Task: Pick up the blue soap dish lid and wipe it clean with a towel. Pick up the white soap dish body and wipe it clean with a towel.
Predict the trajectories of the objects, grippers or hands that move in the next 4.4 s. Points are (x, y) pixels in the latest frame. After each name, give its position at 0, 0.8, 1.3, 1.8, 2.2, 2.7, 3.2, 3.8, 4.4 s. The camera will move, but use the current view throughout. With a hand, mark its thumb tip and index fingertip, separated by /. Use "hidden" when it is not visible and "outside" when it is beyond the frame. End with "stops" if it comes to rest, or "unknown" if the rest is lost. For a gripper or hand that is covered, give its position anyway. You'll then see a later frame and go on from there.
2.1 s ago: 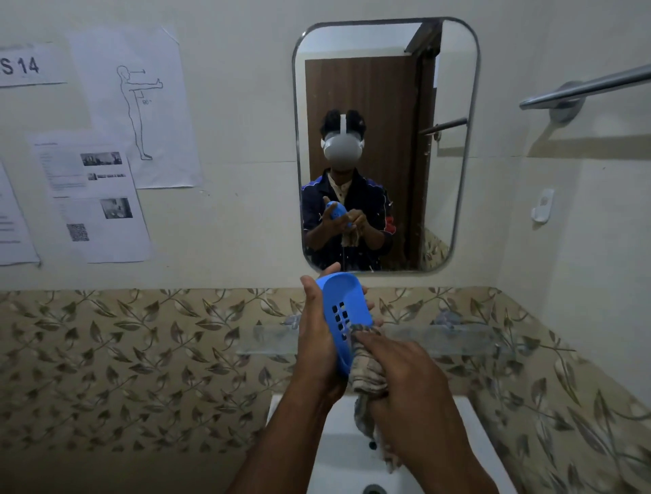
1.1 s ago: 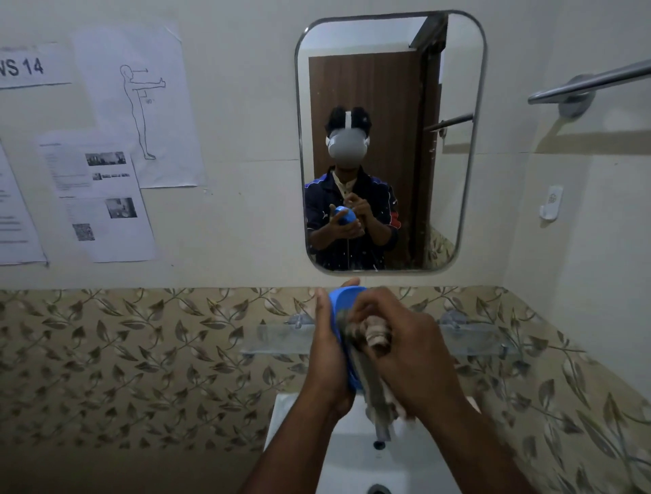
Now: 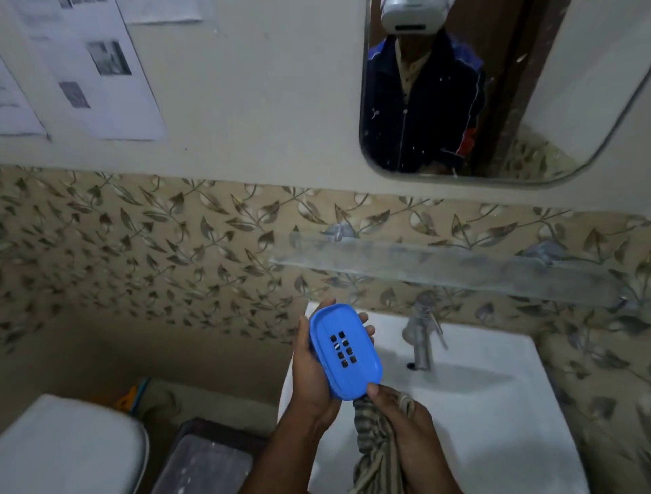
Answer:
blue slotted soap dish lid: (345, 351) (378, 333) stops
checkered towel: (378, 443) (371, 397) (357, 413) (423, 392) (474, 387) (491, 366) (501, 358) (508, 353) (501, 356)
left hand: (313, 314)/(344, 303) (298, 335)/(317, 326) (340, 338)/(353, 341) (422, 373)/(402, 376) (477, 350)/(481, 368) (449, 359)/(475, 369) (469, 328)/(497, 346) (464, 331)/(481, 330) (308, 337)/(306, 336)
right hand: (363, 387)/(355, 394) (379, 349)/(376, 364) (368, 376)/(361, 371) (454, 371)/(444, 370) (489, 373)/(474, 372) (500, 356)/(501, 359) (505, 367)/(509, 362) (522, 355)/(518, 354) (351, 336)/(351, 338)

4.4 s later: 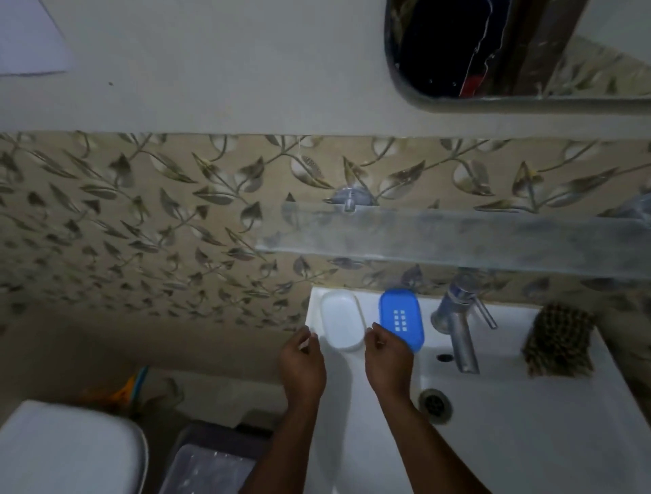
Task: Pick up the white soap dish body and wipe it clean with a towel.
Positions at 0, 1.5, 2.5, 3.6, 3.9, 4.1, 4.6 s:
white soap dish body: (342, 319) (439, 431) (432, 457) (531, 341) (541, 365) (549, 396) (471, 388)
checkered towel: (559, 339) (559, 339) (559, 339) (569, 340) (587, 362) (650, 416) outside
left hand: (316, 335)/(313, 331) (450, 384)/(418, 396) (418, 411)/(445, 430) (522, 302)/(540, 319) (526, 320)/(560, 343) (523, 343)/(566, 360) (423, 343)/(525, 357)
right hand: (369, 329)/(369, 330) (447, 443)/(426, 443) (489, 460)/(473, 459) (570, 343)/(570, 342) (581, 347)/(565, 354) (644, 398)/(639, 390) outside

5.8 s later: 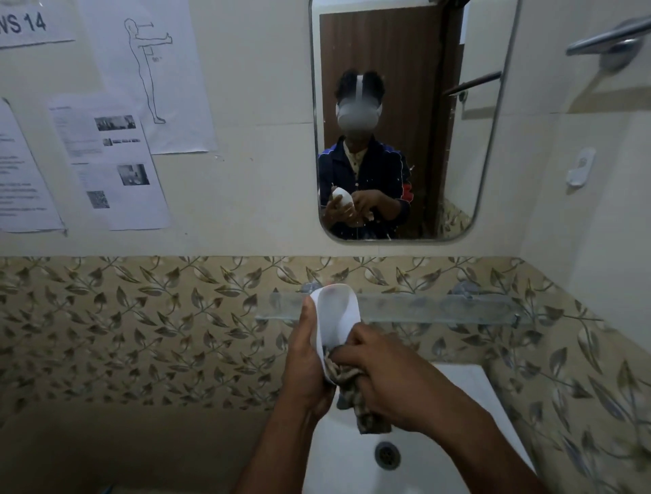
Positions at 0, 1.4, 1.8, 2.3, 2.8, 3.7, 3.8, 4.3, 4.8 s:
white soap dish body: (337, 328) (344, 292) (341, 286) (349, 283) (348, 276) (347, 304) (345, 309) (348, 304) (339, 298)
checkered towel: (357, 392) (359, 358) (353, 357) (350, 313) (365, 323) (364, 382) (375, 383) (390, 362) (357, 346)
left hand: (311, 304)/(347, 302) (323, 260)/(341, 255) (320, 251)/(343, 248) (330, 243)/(350, 251) (350, 268)/(370, 275) (331, 276)/(349, 280) (321, 273)/(337, 277) (313, 274)/(347, 283) (338, 282)/(349, 291)
right hand: (344, 369)/(319, 359) (344, 331)/(331, 331) (349, 319)/(330, 312) (357, 324)/(346, 304) (361, 275)/(352, 268) (343, 329)/(347, 328) (354, 334)/(362, 353) (364, 324)/(361, 325) (362, 363)/(343, 317)

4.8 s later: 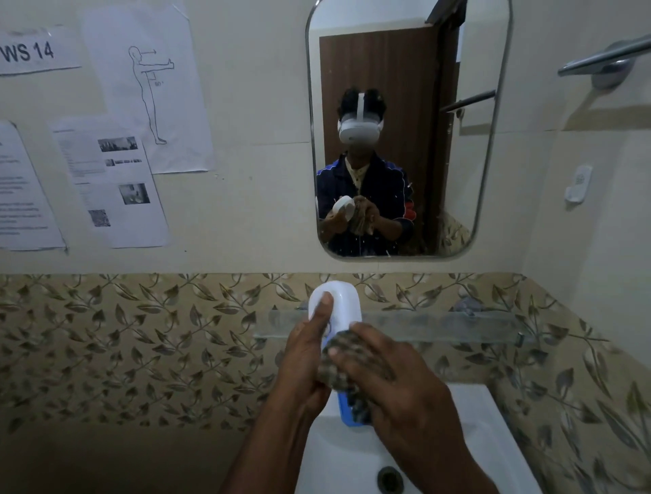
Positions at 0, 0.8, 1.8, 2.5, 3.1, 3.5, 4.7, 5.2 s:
white soap dish body: (337, 318) (359, 320) (345, 310) (357, 315) (350, 287) (356, 301) (340, 305) (358, 318)
checkered towel: (354, 371) (388, 330) (394, 322) (401, 295) (378, 301) (389, 279) (394, 315) (375, 323)
left hand: (335, 302)/(348, 309) (357, 285)/(360, 287) (358, 300)/(351, 292) (373, 305)/(357, 288) (347, 274)/(352, 271) (352, 287)/(355, 274) (308, 277)/(337, 268) (334, 281)/(365, 265)
right hand: (361, 386)/(339, 339) (397, 331)/(381, 284) (393, 331)/(388, 291) (390, 288)/(387, 254) (374, 307)/(380, 265) (378, 270)/(382, 234) (395, 317)/(387, 285) (370, 326)/(359, 301)

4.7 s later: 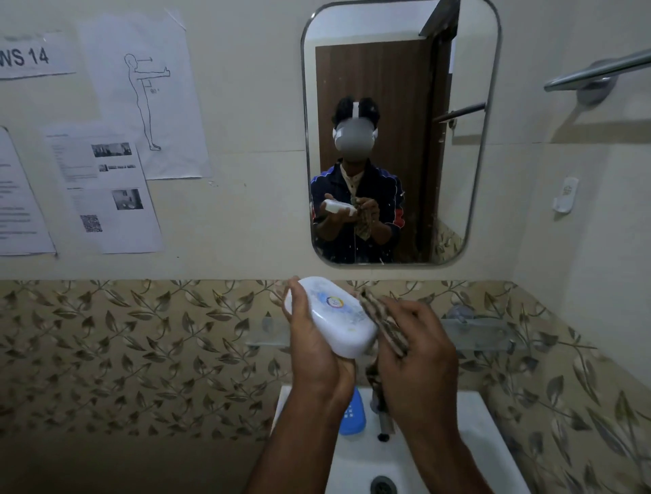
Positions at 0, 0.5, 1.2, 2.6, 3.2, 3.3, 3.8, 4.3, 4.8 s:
white soap dish body: (332, 315) (349, 328) (358, 348) (320, 333) (327, 327) (324, 327) (325, 322) (321, 328) (355, 403)
checkered towel: (384, 326) (366, 333) (374, 316) (345, 379) (344, 380) (349, 384) (346, 353) (366, 404) (422, 387)
left hand: (299, 287)/(329, 278) (326, 291)/(356, 275) (336, 300)/(376, 302) (298, 304)/(313, 298) (282, 295)/(338, 290) (279, 292)/(326, 281) (307, 278)/(350, 288) (283, 301)/(319, 292) (356, 347)/(380, 362)
right hand: (385, 328)/(378, 296) (361, 336)/(350, 311) (379, 316)/(363, 292) (347, 372)/(324, 341) (342, 382)/(318, 347) (345, 389)/(323, 358) (342, 356)/(319, 322) (380, 349)/(373, 345) (427, 362)/(421, 343)

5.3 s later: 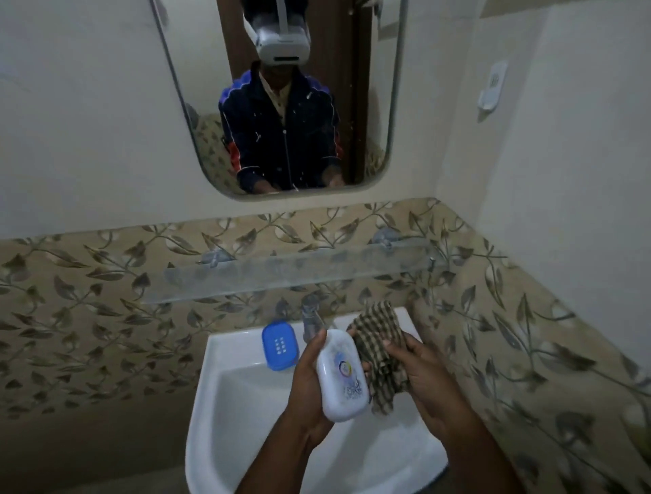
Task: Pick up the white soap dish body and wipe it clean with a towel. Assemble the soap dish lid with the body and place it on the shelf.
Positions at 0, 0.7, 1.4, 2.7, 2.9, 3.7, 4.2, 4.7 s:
blue slotted soap dish lid: (281, 344) (281, 344) (281, 344) (281, 344) (281, 344) (256, 377) (269, 357) (292, 333)
white soap dish body: (342, 374) (377, 332) (381, 327) (276, 369) (273, 363) (266, 409) (288, 411) (297, 309)
checkered towel: (380, 351) (394, 315) (393, 318) (386, 328) (386, 328) (386, 328) (386, 328) hidden
left hand: (345, 329)/(359, 342) (368, 311)/(380, 308) (365, 299)/(380, 306) (266, 361)/(280, 363) (265, 363)/(282, 363) (237, 366)/(274, 367) (222, 335)/(281, 330) (252, 308)/(298, 298)
right hand: (385, 341)/(375, 331) (396, 322)/(399, 315) (399, 331)/(399, 329) (263, 383)/(268, 349) (260, 373)/(273, 345) (253, 421)/(256, 374) (271, 425)/(267, 360) (274, 311)/(291, 239)

